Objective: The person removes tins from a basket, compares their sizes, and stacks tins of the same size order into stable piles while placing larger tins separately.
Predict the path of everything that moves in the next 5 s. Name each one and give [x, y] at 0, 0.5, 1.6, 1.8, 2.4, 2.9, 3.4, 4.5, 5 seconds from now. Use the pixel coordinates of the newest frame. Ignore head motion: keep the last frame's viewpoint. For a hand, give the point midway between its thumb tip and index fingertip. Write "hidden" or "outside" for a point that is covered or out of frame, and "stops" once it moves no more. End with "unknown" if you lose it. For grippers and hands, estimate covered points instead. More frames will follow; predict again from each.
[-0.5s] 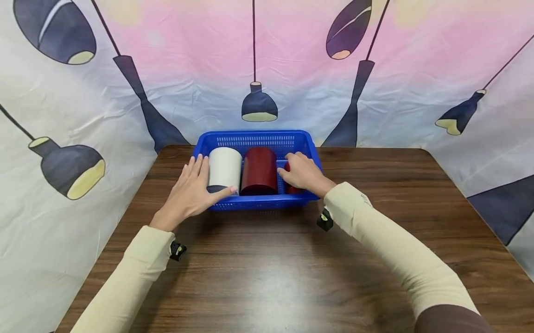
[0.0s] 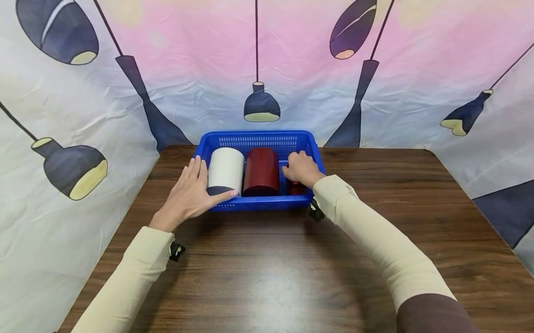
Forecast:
small red tin: [290, 167] [286, 166] [286, 164] [287, 163] [297, 149] [323, 139] [338, 149] [342, 172] [345, 173]
right hand: [281, 170] [279, 171] [278, 169] [279, 167] [291, 153] [315, 143] [330, 152] [337, 170] [340, 173]

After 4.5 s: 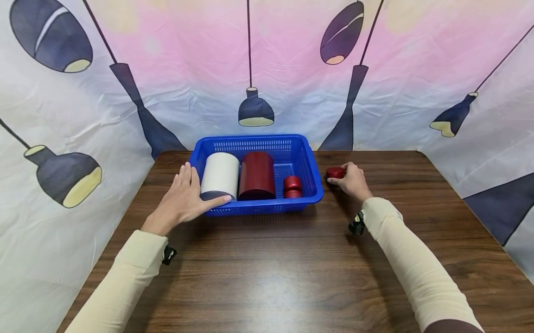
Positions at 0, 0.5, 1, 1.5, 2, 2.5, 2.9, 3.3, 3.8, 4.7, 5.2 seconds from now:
right hand: [331, 173] [333, 175] [335, 177] [337, 169] [320, 155] [291, 159] [281, 178] [279, 183] [276, 186] [276, 189] [275, 182]

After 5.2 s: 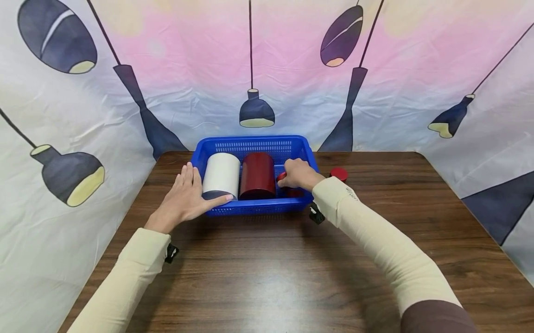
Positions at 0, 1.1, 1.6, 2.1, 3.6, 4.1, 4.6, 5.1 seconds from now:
small red tin: [284, 179] [309, 156] [327, 157] [339, 165] [342, 168] stops
right hand: [276, 182] [304, 160] [321, 160] [332, 164] [339, 169] [331, 155] [305, 160] [289, 181]

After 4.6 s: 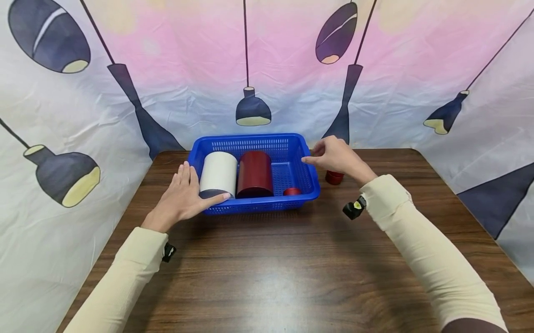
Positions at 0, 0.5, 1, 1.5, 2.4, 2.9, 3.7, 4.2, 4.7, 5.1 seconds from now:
small red tin: [292, 191] [292, 191] [292, 191] [289, 192] [285, 192] [283, 186] [294, 164] [316, 149] [338, 150] [341, 153]
right hand: [302, 157] [286, 179] [279, 183] [276, 187] [278, 192] [276, 184] [287, 170] [309, 151] [330, 150] [335, 154]

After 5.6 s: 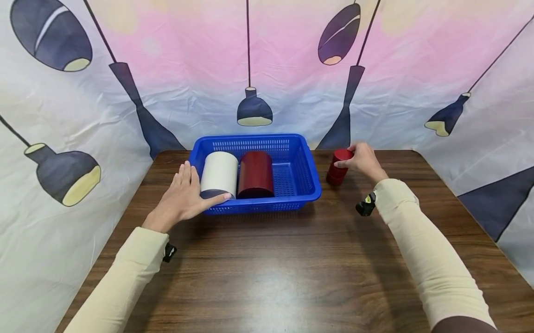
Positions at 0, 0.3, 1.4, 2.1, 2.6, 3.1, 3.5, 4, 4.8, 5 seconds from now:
large dark red tin: [256, 175] [256, 175] [256, 175] [256, 175] [254, 174] [255, 174] [255, 172] [256, 172] [261, 170] [263, 165]
right hand: [336, 158] [336, 157] [286, 158] [254, 168] [248, 167] [248, 166] [250, 165] [249, 165] [254, 160] [257, 153]

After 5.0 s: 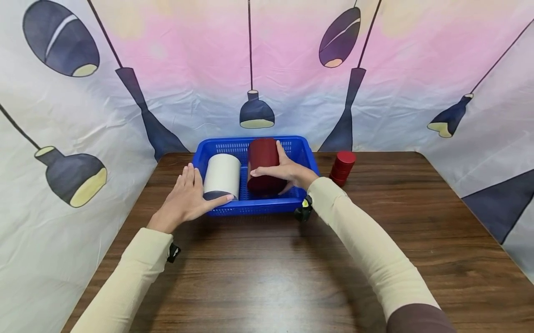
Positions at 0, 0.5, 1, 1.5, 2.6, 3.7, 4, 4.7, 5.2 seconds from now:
large dark red tin: [265, 166] [275, 149] [303, 134] [336, 126] [386, 148] [385, 164] [384, 164] [381, 167] [382, 169]
right hand: [259, 154] [269, 137] [300, 121] [337, 112] [392, 139] [383, 164] [382, 165] [378, 170] [380, 172]

